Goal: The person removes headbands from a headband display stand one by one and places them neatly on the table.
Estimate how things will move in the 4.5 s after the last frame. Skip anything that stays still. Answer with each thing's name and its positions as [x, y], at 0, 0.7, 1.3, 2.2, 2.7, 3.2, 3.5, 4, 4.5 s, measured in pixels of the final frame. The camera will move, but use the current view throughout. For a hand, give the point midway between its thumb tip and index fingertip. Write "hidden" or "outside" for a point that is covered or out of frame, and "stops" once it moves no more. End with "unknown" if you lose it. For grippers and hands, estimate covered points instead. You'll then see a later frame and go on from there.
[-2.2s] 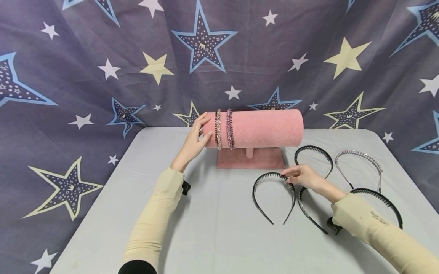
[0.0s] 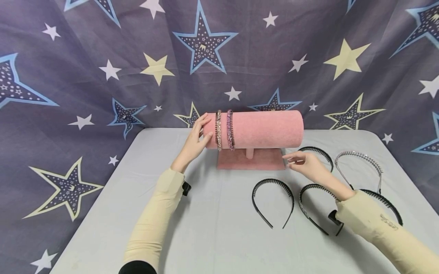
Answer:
left hand: [207, 126] [207, 125] [207, 125] [207, 125] [206, 127] [210, 130] [212, 132] stops
right hand: [281, 161] [283, 143] [281, 134] [275, 131] stops

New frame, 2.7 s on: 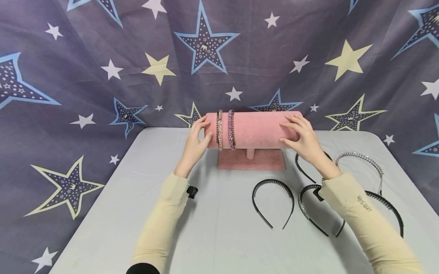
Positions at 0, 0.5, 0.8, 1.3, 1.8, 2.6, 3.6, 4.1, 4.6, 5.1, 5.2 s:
gold rhinestone headband: [219, 130] [219, 130] [219, 130] [219, 129] [219, 129] [214, 129] [204, 130] [199, 130] [188, 137] [187, 150] [189, 155]
left hand: [207, 127] [211, 130] [213, 132] [216, 133] [216, 133] [208, 132] [194, 130] [184, 129] [170, 135] [168, 145] [169, 148]

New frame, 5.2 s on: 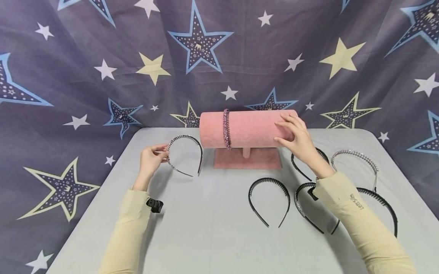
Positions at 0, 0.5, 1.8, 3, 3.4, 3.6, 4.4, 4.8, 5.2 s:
gold rhinestone headband: [185, 155] [197, 168] [224, 193] [225, 198] stops
left hand: [165, 148] [176, 158] [206, 177] [206, 183] [206, 182] [206, 182] [206, 172] [210, 161] [212, 149]

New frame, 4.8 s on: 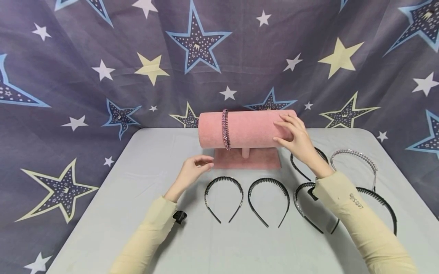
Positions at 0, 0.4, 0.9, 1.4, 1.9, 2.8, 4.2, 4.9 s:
purple rhinestone headband: [225, 129] [225, 129] [225, 129] [225, 129] [225, 128] [224, 128] [205, 129] [199, 129]
left hand: [209, 162] [211, 150] [214, 142] [219, 137] [222, 135] [220, 134] [200, 136] [190, 137]

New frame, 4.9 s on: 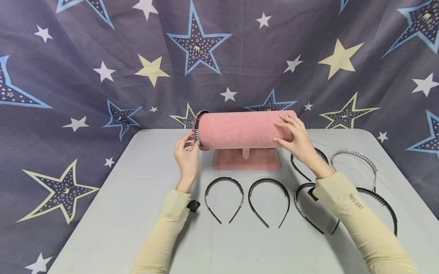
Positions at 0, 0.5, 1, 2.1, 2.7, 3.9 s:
purple rhinestone headband: [199, 130] [195, 131] [189, 137] [182, 161] [180, 180] [182, 194]
left hand: [190, 137] [184, 138] [174, 143] [159, 160] [158, 169] [165, 179]

